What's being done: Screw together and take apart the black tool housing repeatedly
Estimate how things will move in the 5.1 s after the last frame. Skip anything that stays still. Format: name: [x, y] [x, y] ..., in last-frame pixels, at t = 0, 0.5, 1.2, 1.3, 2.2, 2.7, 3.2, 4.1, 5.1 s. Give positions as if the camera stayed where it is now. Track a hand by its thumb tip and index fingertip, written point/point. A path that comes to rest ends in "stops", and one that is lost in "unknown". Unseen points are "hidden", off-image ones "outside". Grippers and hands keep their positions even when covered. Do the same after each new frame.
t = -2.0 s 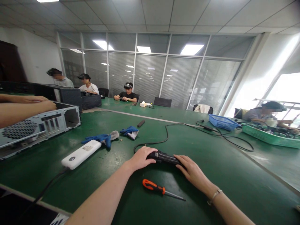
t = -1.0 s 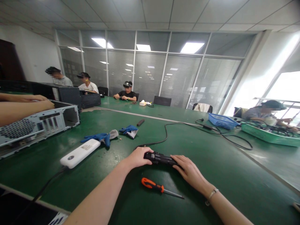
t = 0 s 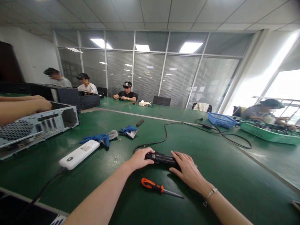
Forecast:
orange and black hand screwdriver: [159, 188] [154, 172] [168, 159] [168, 160] [167, 161] [167, 161] [168, 163] [167, 163] [170, 162]
black corded electric screwdriver: [170, 162] [171, 163] [180, 166] [180, 167] [176, 167] [176, 166] [176, 168] [176, 170] [176, 170]
black tool housing cover: [162, 157] [163, 159] [160, 163] [160, 163] [160, 163] [160, 164] stops
left hand: [153, 164]/[155, 154] [153, 164]/[157, 156] [158, 171]/[162, 160] [158, 171]/[162, 160] [158, 168]/[163, 160] [159, 168]/[164, 159] [159, 170]/[164, 161] stops
right hand: [172, 168]/[171, 152] [155, 176]/[154, 172] [168, 165]/[171, 153] [168, 167]/[170, 154] [170, 166]/[168, 155] [170, 168]/[169, 155] [169, 169]/[170, 157] [169, 168]/[169, 158] [169, 169]/[173, 156]

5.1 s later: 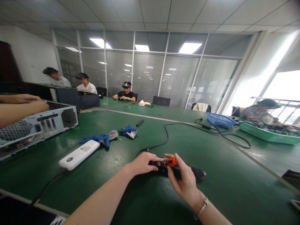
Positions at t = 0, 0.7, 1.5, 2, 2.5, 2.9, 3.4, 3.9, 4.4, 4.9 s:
orange and black hand screwdriver: [170, 162] [176, 159] [177, 152] [173, 154] [174, 154] [174, 154] [174, 153] [174, 155] [173, 154] [176, 155]
black tool housing cover: [162, 166] [166, 165] stops
left hand: [159, 171]/[165, 161] [160, 173]/[165, 162] [161, 175]/[166, 162] [161, 175]/[166, 161] [161, 175]/[166, 162] [161, 175]/[166, 162] [162, 175]/[166, 162] [159, 174]/[164, 160] [157, 171]/[161, 161] [155, 170]/[157, 162]
right hand: [170, 169]/[174, 156] [177, 164]/[187, 153] [178, 155]/[187, 141] [172, 158]/[178, 144] [173, 158]/[179, 145] [173, 159]/[178, 146] [174, 159]/[179, 145] [174, 160]/[179, 146] [174, 159]/[177, 145] [177, 162]/[184, 151]

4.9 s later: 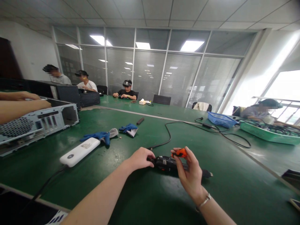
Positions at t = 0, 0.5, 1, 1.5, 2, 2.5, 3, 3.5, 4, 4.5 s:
orange and black hand screwdriver: [176, 154] [166, 157] [155, 150] [158, 153] [156, 155] [156, 156] [156, 153] [156, 154] [156, 179] [164, 185]
black tool housing cover: [167, 162] [172, 165] [179, 164] [179, 165] [180, 165] [179, 165] [179, 165] [179, 165] [170, 162] [172, 163]
right hand: [176, 160]/[184, 149] [168, 163]/[171, 153] [159, 156]/[154, 145] [158, 158]/[157, 146] [159, 159]/[155, 148] [158, 161]/[155, 149] [158, 160]/[156, 147] [159, 161]/[157, 150] [159, 184]/[151, 168] [164, 196]/[156, 179]

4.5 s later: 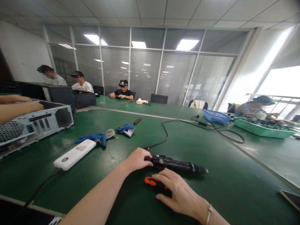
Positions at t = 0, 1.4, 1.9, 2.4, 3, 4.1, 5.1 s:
orange and black hand screwdriver: [160, 184] [164, 177] [164, 177] [164, 177] [164, 181] stops
black corded electric screwdriver: [177, 165] [203, 156] [243, 165] [242, 167] [250, 173] [250, 173] [239, 167]
black tool housing cover: [169, 162] [198, 151] [237, 159] [237, 153] [217, 156] [162, 164] [165, 169]
left hand: [153, 166]/[153, 161] [160, 179]/[161, 174] [160, 178]/[160, 173] [159, 179]/[160, 174] [159, 189]/[158, 178] [150, 167]/[153, 157] [150, 172]/[153, 163]
right hand: [161, 195]/[153, 178] [208, 159]/[207, 153] [244, 169]/[248, 174] [242, 163]/[244, 160] [225, 163]/[226, 161] [173, 169]/[169, 164] [237, 168]/[241, 172]

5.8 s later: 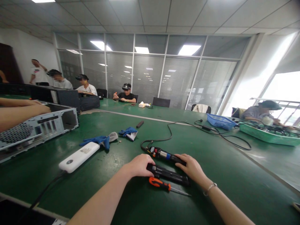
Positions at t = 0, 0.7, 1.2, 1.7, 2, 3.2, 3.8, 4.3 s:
black corded electric screwdriver: [176, 160] [174, 163] [174, 168] [172, 163] [170, 161] [171, 162] stops
black tool housing cover: [168, 174] [167, 174] [165, 163] [164, 158] [162, 156] [164, 158] stops
left hand: [154, 178]/[156, 168] [154, 177]/[155, 169] [155, 168]/[159, 157] [154, 161]/[156, 151] [152, 160]/[155, 150] [154, 162]/[156, 151] [156, 162]/[158, 152] [155, 163]/[158, 153]
right hand: [177, 163]/[174, 155] [176, 168]/[172, 159] [175, 174]/[171, 161] [175, 166]/[169, 157] [174, 165]/[168, 156] [175, 165]/[170, 157] stops

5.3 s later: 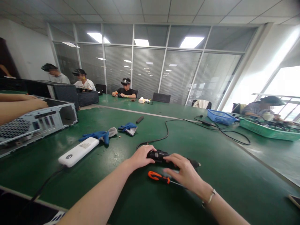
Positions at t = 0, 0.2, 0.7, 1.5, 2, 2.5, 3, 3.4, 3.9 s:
orange and black hand screwdriver: [165, 179] [160, 178] [178, 162] [172, 162] [172, 161] [172, 159] [172, 162] [170, 161] [170, 155]
black corded electric screwdriver: [172, 160] [174, 161] [173, 164] [178, 165] [179, 165] [179, 165] [179, 165] [178, 165] [178, 168]
black tool housing cover: [163, 156] [166, 158] [166, 160] [165, 160] [164, 159] [164, 159] [165, 159] [163, 160] [164, 164]
left hand: [154, 164]/[156, 152] [157, 165]/[158, 154] [159, 170]/[161, 157] [159, 170]/[161, 157] [159, 169]/[161, 157] [159, 170]/[161, 157] [160, 169]/[162, 157] [163, 169]/[164, 157] [161, 174]/[162, 161]
right hand: [165, 171]/[163, 161] [162, 182]/[156, 176] [178, 167]/[187, 155] [174, 166]/[175, 155] [176, 165]/[175, 155] [177, 166]/[175, 154] [174, 167]/[175, 156] [173, 166]/[174, 157] [170, 160]/[170, 145]

